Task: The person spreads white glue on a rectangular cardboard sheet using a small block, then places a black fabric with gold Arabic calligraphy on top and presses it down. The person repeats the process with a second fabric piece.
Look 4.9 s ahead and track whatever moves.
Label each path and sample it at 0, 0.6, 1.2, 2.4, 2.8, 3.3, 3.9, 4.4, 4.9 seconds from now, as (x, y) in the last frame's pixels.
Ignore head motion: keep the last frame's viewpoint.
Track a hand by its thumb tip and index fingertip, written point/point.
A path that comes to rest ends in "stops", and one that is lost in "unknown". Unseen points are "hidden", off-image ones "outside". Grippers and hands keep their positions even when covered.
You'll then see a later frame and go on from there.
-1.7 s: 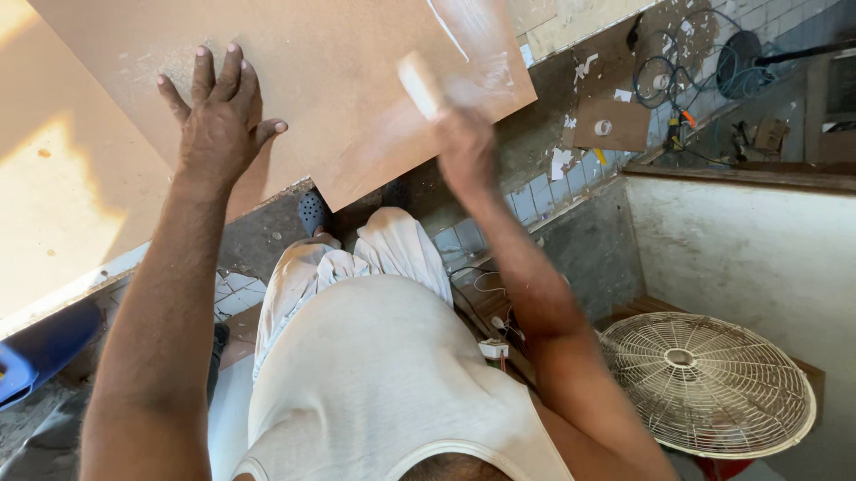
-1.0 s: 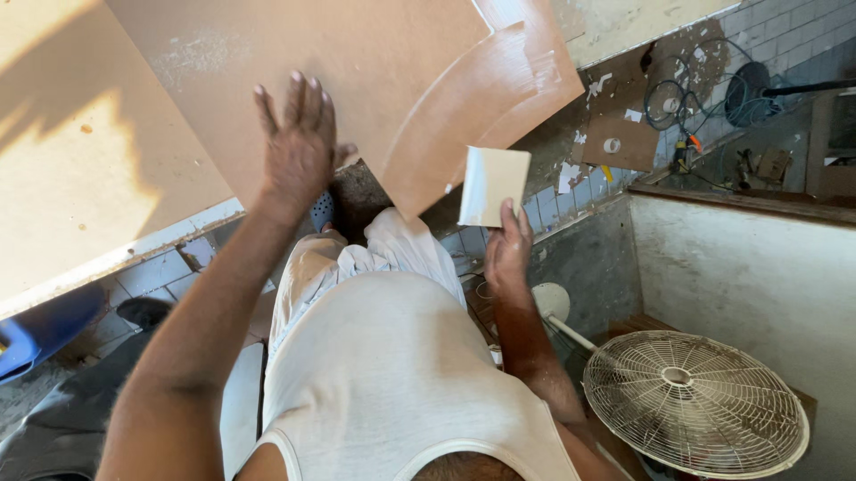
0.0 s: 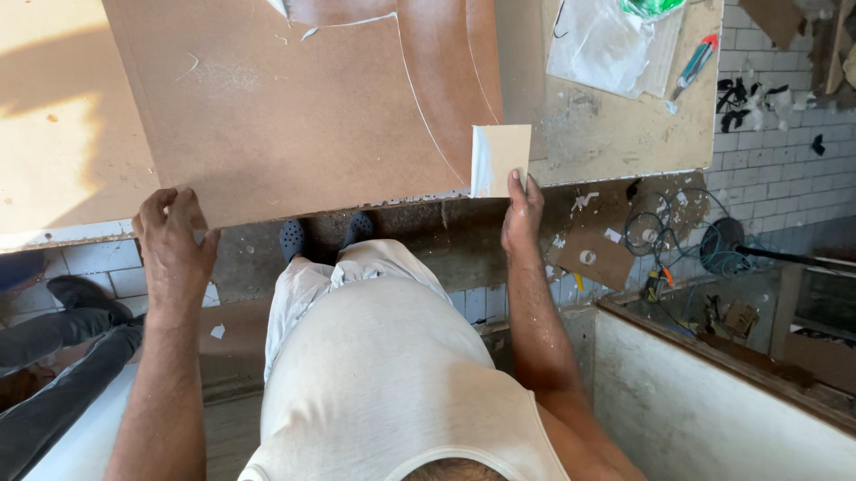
brown rectangular cardboard sheet: (314, 87) (303, 79) (300, 82) (301, 99) (307, 97) (303, 91) (291, 84) (289, 76) (292, 87)
small tan glue spreader block: (500, 160) (491, 156) (495, 137) (189, 190) (361, 157) (402, 77) (401, 28) (178, 184) (224, 171)
left hand: (217, 237)/(189, 196) (213, 233)/(167, 201) (216, 235)/(160, 185) (144, 123)/(137, 126) (147, 122)/(138, 125) (143, 125)/(131, 126) (143, 120)/(133, 122) (148, 114)/(135, 114) (155, 115)/(143, 120)
right hand: (516, 172)/(511, 166) (508, 170)/(504, 164) (500, 172)/(506, 157) (201, 219)/(204, 215) (367, 185)/(367, 176) (393, 103)/(396, 100) (398, 7)/(398, 8) (213, 192)/(200, 182) (251, 190)/(250, 188)

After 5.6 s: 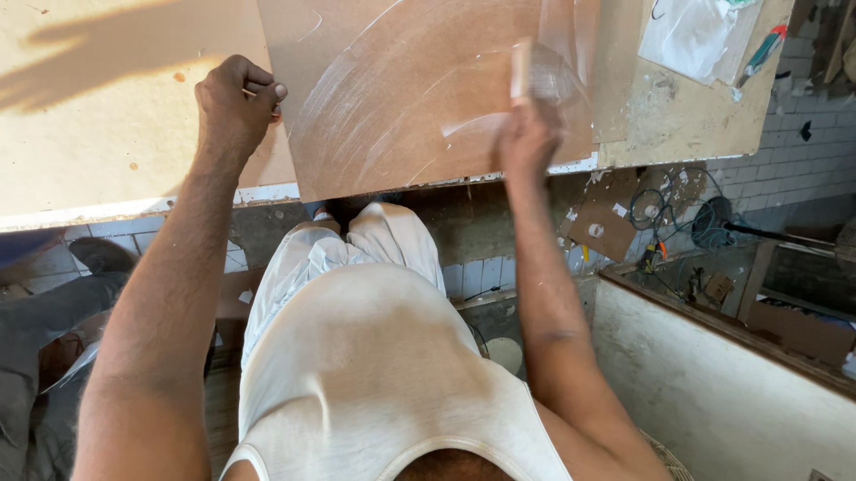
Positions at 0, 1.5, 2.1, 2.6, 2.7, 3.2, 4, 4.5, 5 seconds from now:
brown rectangular cardboard sheet: (428, 60) (428, 62) (370, 70) (412, 88) (419, 90) (448, 98) (446, 104) (450, 110) (486, 106)
small tan glue spreader block: (522, 73) (443, 181) (601, 208) (670, 189) (660, 188) (544, 153) (492, 159) (522, 201) (598, 217)
left hand: (278, 83)/(267, 84) (284, 36)/(253, 21) (176, 40)/(168, 52) (430, 204)/(427, 204) (458, 195)/(456, 195) (402, 184)/(394, 152) (385, 172)/(388, 154) (389, 195)/(406, 166) (371, 132)/(327, 81)
right hand: (516, 108)/(515, 105) (460, 208)/(458, 200) (605, 224)/(590, 220) (679, 206)/(666, 198) (671, 205)/(659, 197) (547, 181)/(545, 166) (498, 187)/(497, 181) (536, 224)/(528, 217) (610, 233)/(604, 220)

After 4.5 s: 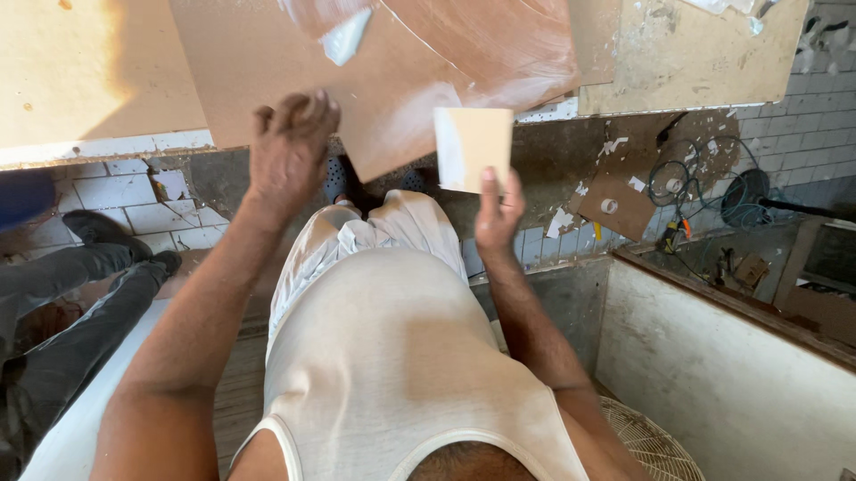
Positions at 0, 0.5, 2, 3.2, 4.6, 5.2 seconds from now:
brown rectangular cardboard sheet: (381, 40) (426, 35) (376, 14) (377, 4) (377, 11) outside
small tan glue spreader block: (473, 150) (576, 171) (564, 42) (596, 11) (581, 5) outside
left hand: (320, 144)/(335, 109) (290, 68)/(220, 1) (299, 170)/(223, 114) (296, 173)/(228, 123) (300, 167)/(223, 110) (278, 169)/(220, 101)
right hand: (489, 175)/(483, 169) (586, 189)/(583, 176) (574, 76)/(570, 75) (618, 38)/(603, 32) (555, 58)/(557, 43) outside

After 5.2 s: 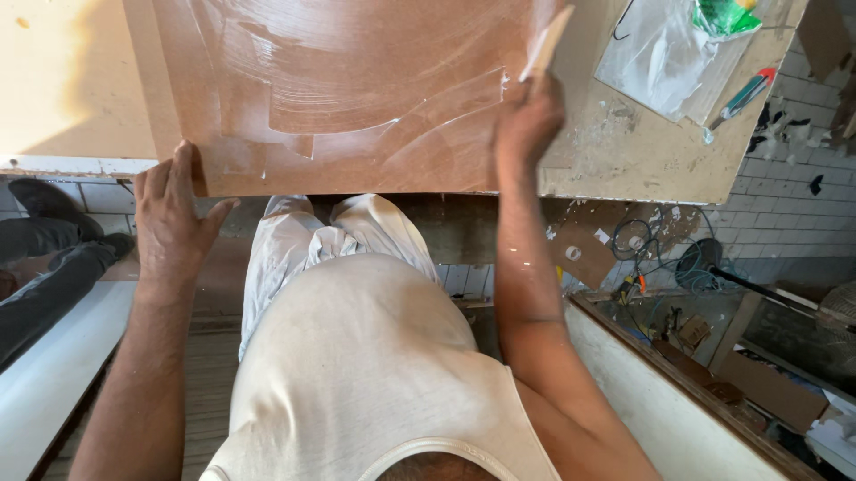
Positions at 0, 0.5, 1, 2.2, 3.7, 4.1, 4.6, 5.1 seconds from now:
brown rectangular cardboard sheet: (354, 67) (206, 2) (117, 9) (387, 58) (400, 63) (377, 58) (330, 60) (267, 47)
small tan glue spreader block: (547, 44) outside outside (418, 84) (604, 150) stops
left hand: (236, 208)/(182, 144) (207, 201)/(179, 156) (202, 202)/(177, 158) (217, 191)/(180, 169) (218, 203)/(188, 168) (177, 177)/(164, 162) (182, 169)/(156, 153) (151, 158)/(115, 128)
right hand: (512, 82)/(513, 79) outside outside (419, 138)/(421, 127) (592, 183)/(617, 190) (503, 186)/(525, 159) (496, 184)/(512, 169) (493, 179)/(516, 169)

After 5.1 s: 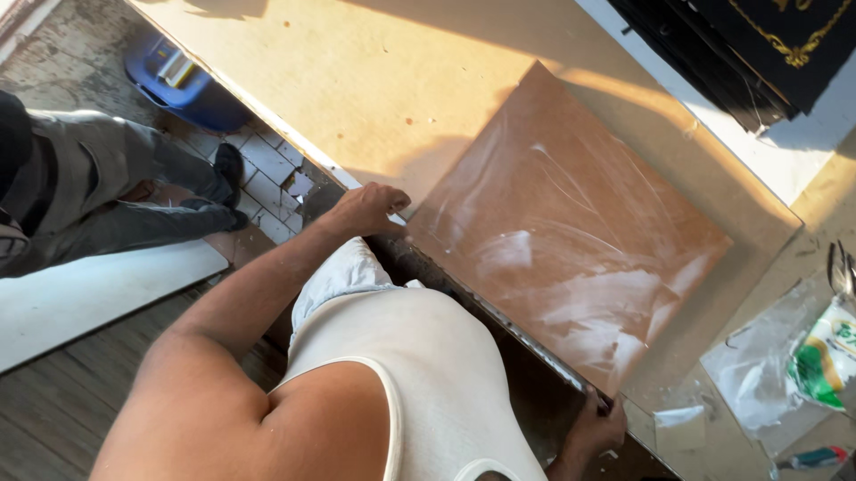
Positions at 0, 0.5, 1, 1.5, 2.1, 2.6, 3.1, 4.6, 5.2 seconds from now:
black fabric with gold calligraphy: hidden outside outside outside outside (410, 20) (377, 31) outside outside
left hand: (401, 221)/(397, 194) outside (300, 45)/(303, 28) outside (354, 107)/(359, 93) (338, 50)/(309, 15) outside outside (264, 31)/(287, 44)
right hand: (587, 387)/(610, 393) (530, 368)/(547, 383) (513, 267)/(528, 270) (440, 191)/(450, 188) (391, 70)/(415, 61) (488, 72)/(496, 63) (522, 92)/(547, 76) (358, 45)/(376, 44) (377, 95)/(413, 73)

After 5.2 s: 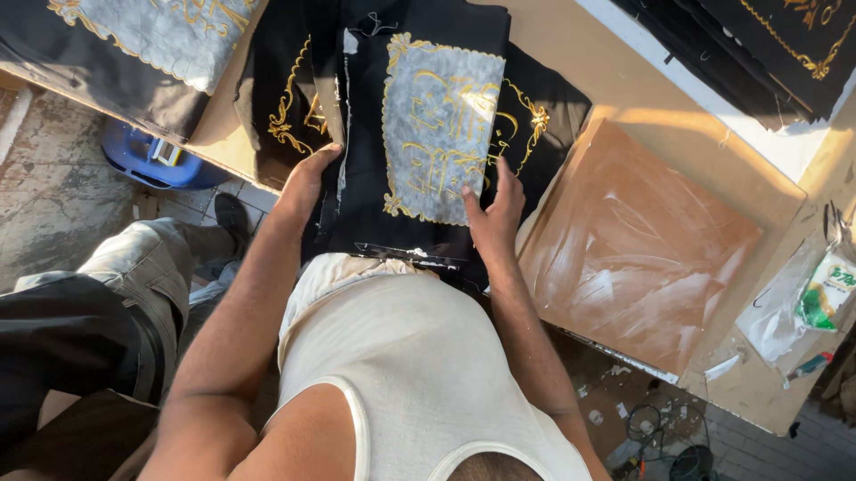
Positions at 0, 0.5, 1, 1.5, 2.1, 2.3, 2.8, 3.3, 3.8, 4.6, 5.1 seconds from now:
black fabric with gold calligraphy: (428, 134) (450, 133) (444, 136) (442, 151) (407, 97) (395, 112) (529, 164) (544, 254) (556, 326) (555, 471) (666, 467)
left hand: (333, 145)/(352, 147) (393, 146)/(407, 157) (394, 164)/(403, 173) (370, 161)/(357, 145) (184, 45)/(157, 33) (214, 58)/(205, 50) (481, 237)/(465, 187) (592, 233)/(604, 159) (543, 315)/(526, 258) (387, 431)/(359, 403) (486, 328)/(476, 311)
right hand: (463, 187)/(494, 158) (398, 194)/(429, 150) (415, 182)/(423, 181) (530, 169)/(532, 154) (540, 229)/(564, 217) (494, 241)/(524, 219) (489, 175)/(492, 194) (432, 227)/(433, 183) (544, 367)/(533, 361) (648, 416)/(655, 407) (721, 454)/(714, 442)

